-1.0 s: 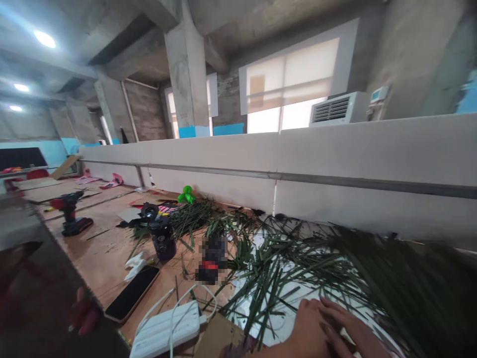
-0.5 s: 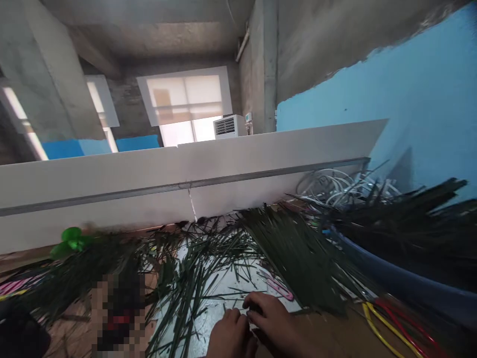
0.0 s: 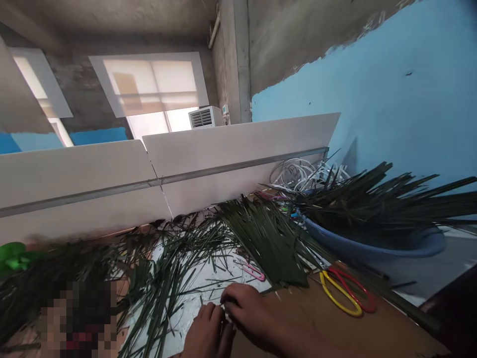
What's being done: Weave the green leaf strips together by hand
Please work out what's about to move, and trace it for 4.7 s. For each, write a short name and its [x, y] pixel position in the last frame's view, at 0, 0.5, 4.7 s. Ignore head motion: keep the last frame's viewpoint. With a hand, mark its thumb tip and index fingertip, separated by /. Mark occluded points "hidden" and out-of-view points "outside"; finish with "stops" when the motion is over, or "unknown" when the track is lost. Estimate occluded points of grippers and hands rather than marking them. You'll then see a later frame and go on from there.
left hand: [226, 323]/[227, 324] [235, 330]/[229, 328] [234, 301]/[239, 287]

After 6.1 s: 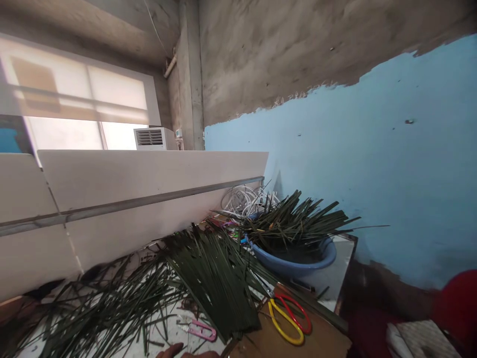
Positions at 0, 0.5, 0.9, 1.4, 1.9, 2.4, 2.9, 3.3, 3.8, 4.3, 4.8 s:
long green palm leaf strip: hidden hidden hidden [179, 295] [173, 305] [173, 301] [173, 297] [169, 298] [159, 296] [122, 291] [169, 297]
fan-shaped green palm frond: [214, 283] [214, 283] [205, 280] [204, 289] [196, 302] [199, 316] [198, 300] [198, 288] [209, 279] [214, 277] [211, 274]

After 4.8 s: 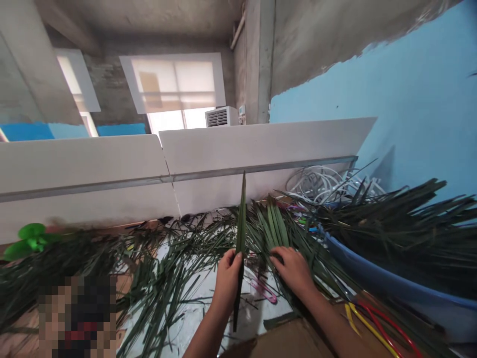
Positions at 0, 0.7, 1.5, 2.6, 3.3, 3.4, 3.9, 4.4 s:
long green palm leaf strip: [240, 247] [302, 241] [310, 246] [263, 246] [265, 251] [266, 251] [267, 259] [274, 267]
left hand: [245, 252]/[245, 259] [249, 269]/[246, 261] [253, 279]/[253, 264] [257, 271]/[252, 280] [259, 276]/[253, 284] [259, 278]/[253, 286] [265, 276]/[262, 282] [267, 289]/[258, 292]
right hand: [272, 258]/[268, 258] [266, 259]/[266, 257] [269, 266]/[269, 264] [256, 270]/[258, 271] [257, 272]/[259, 270] [260, 269]/[262, 268] [268, 259]/[269, 258] [289, 244]/[291, 246]

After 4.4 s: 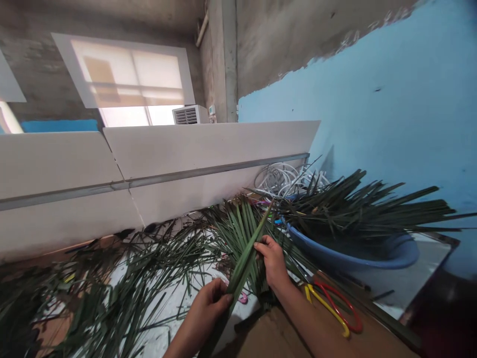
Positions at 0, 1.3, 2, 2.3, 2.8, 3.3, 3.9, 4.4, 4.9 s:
long green palm leaf strip: [241, 271] [229, 264] [238, 258] [233, 262] [246, 265] [256, 269] [251, 266] [229, 266] [228, 268]
left hand: [235, 297]/[226, 301] [227, 283]/[222, 293] [230, 289]/[225, 299] [228, 287]/[225, 296] [236, 295]/[231, 305] [239, 302]/[232, 308] [239, 298]/[229, 304] [227, 282]/[221, 292] [225, 279]/[222, 288]
right hand: [255, 243]/[258, 245] [228, 277]/[227, 272] [234, 268]/[234, 265] [231, 273]/[230, 268] [251, 249]/[251, 247] [266, 234]/[270, 237] [263, 235]/[265, 237] [229, 269]/[230, 272] [229, 269]/[230, 273]

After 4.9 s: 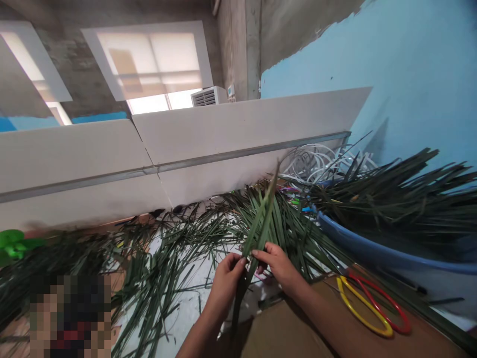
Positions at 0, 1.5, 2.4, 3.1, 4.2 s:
long green palm leaf strip: [251, 249] [235, 260] [237, 254] [249, 265] [256, 260]
left hand: [249, 259]/[246, 266] [234, 251]/[232, 260] [220, 247]/[218, 256] [252, 263]/[248, 272] [240, 262]/[232, 268]
right hand: [252, 250]/[253, 254] [239, 271]/[242, 274] [251, 261]/[254, 266] [246, 258]/[253, 263] [256, 245]/[261, 250]

